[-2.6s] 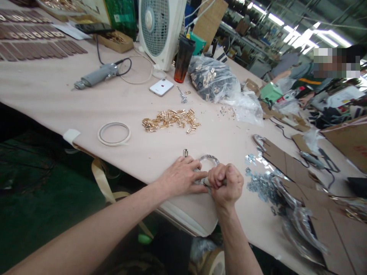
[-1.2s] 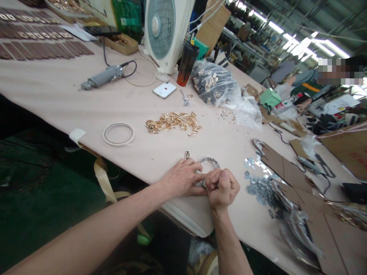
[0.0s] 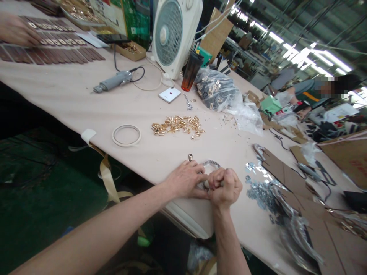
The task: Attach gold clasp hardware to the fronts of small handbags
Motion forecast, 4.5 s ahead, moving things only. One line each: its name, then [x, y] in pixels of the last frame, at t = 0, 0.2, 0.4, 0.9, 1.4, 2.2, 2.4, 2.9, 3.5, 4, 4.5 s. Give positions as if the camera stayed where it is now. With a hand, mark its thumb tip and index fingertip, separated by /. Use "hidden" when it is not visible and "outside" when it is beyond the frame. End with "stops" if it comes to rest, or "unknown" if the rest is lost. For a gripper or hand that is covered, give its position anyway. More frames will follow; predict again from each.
pale cylindrical hand press tool: [208, 184] [208, 185] [207, 185] [211, 185] [215, 190] [214, 190] [222, 193] [204, 176] [198, 175] [196, 174] [191, 178]
left hand: [210, 199]/[207, 183] [210, 201]/[206, 182] [211, 200]/[205, 184] [209, 199]/[206, 183] [210, 200]/[208, 182] [210, 201]/[208, 183] [207, 202]/[214, 168] [192, 191]/[192, 182] [192, 182]/[191, 183] [192, 183]/[191, 183] [192, 188]/[196, 175]
right hand: [228, 173]/[219, 186] [229, 171]/[221, 185] [222, 167]/[214, 182] [227, 168]/[218, 183] [240, 178]/[230, 192] [234, 175]/[225, 189] [253, 182]/[244, 193] [227, 156]/[218, 166] [215, 152]/[209, 164] [214, 151]/[209, 162] [201, 168]/[197, 181]

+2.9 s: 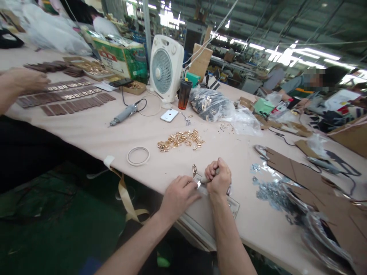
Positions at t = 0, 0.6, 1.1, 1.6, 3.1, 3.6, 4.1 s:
pale cylindrical hand press tool: [205, 180] [201, 179] [199, 179] [195, 183] [195, 185] [246, 192] hidden
beige handbag panel with handle: [202, 214] [200, 212] [200, 211] [200, 216] [200, 216] [207, 220] [196, 218]
left hand: [200, 196]/[197, 188] [198, 188]/[197, 189] [198, 188]/[197, 189] [199, 193]/[200, 181] [202, 196]/[199, 180] [205, 199]/[198, 176] [205, 200]/[197, 180]
right hand: [221, 159]/[215, 169] [211, 158]/[208, 169] [210, 157]/[208, 167] [201, 173]/[200, 185] [210, 168]/[206, 182] [259, 163]/[252, 174] [196, 184]/[197, 173]

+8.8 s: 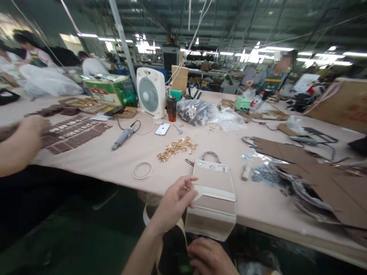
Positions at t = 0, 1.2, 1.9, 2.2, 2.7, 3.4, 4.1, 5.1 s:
long tape strip with yellow backing: [181, 228] [189, 248] [200, 219] [199, 221] [199, 219] [203, 226] [202, 230] [203, 217]
left hand: [198, 191]/[198, 180] [215, 200]/[218, 207] [216, 188]/[215, 193] [213, 187]/[214, 192] [214, 185]/[214, 191] [215, 193]/[214, 177] [209, 195]/[214, 179] [208, 181]/[209, 188]
right hand: [193, 260]/[188, 252] [220, 204]/[219, 205] [237, 170]/[236, 171] [227, 164]/[227, 168] [225, 167]/[225, 168] [226, 163]/[226, 162] [213, 193]/[207, 190] [219, 194]/[217, 197]

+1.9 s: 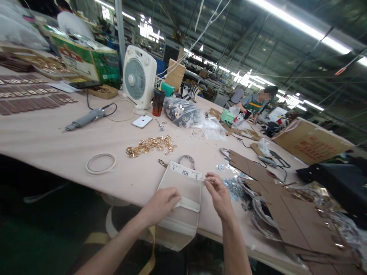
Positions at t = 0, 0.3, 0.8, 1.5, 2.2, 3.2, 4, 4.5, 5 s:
long tape strip with yellow backing: [153, 235] [152, 236] [152, 235] [155, 243] [153, 248] [157, 233] [160, 229] stops
left hand: [181, 198]/[179, 204] [179, 197]/[178, 203] [180, 195]/[179, 201] [178, 204]/[182, 186] [172, 205]/[182, 188] [174, 190]/[174, 197] [177, 196]/[177, 204] [177, 196]/[178, 202] [178, 195]/[180, 196]
right hand: [207, 182]/[205, 183] [198, 173]/[198, 178] [196, 175]/[197, 177] [198, 172]/[198, 171] [176, 203]/[171, 199] [182, 206]/[179, 209] [186, 169]/[185, 172] [185, 170]/[184, 172] [186, 168]/[184, 168]

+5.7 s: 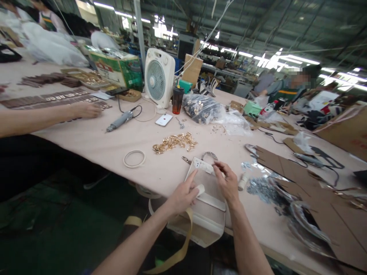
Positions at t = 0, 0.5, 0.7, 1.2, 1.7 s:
left hand: [200, 190]/[198, 169] [200, 194]/[205, 180] [202, 192]/[204, 193] [200, 187]/[198, 191] [201, 191]/[199, 194]
right hand: [216, 168]/[214, 162] [203, 192]/[200, 193] [205, 191]/[202, 192] [206, 189]/[204, 189] [200, 161]/[199, 163]

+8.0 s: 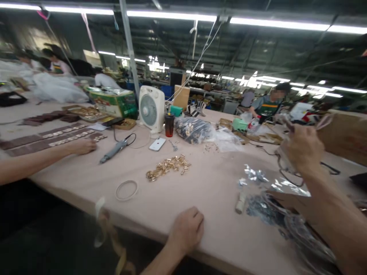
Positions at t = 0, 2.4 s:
brown handbag panel with handle: [301, 157] [204, 228]
left hand: [198, 225]/[201, 227] [194, 246]/[196, 240]
right hand: [289, 134]/[288, 129] [173, 245]/[169, 240]

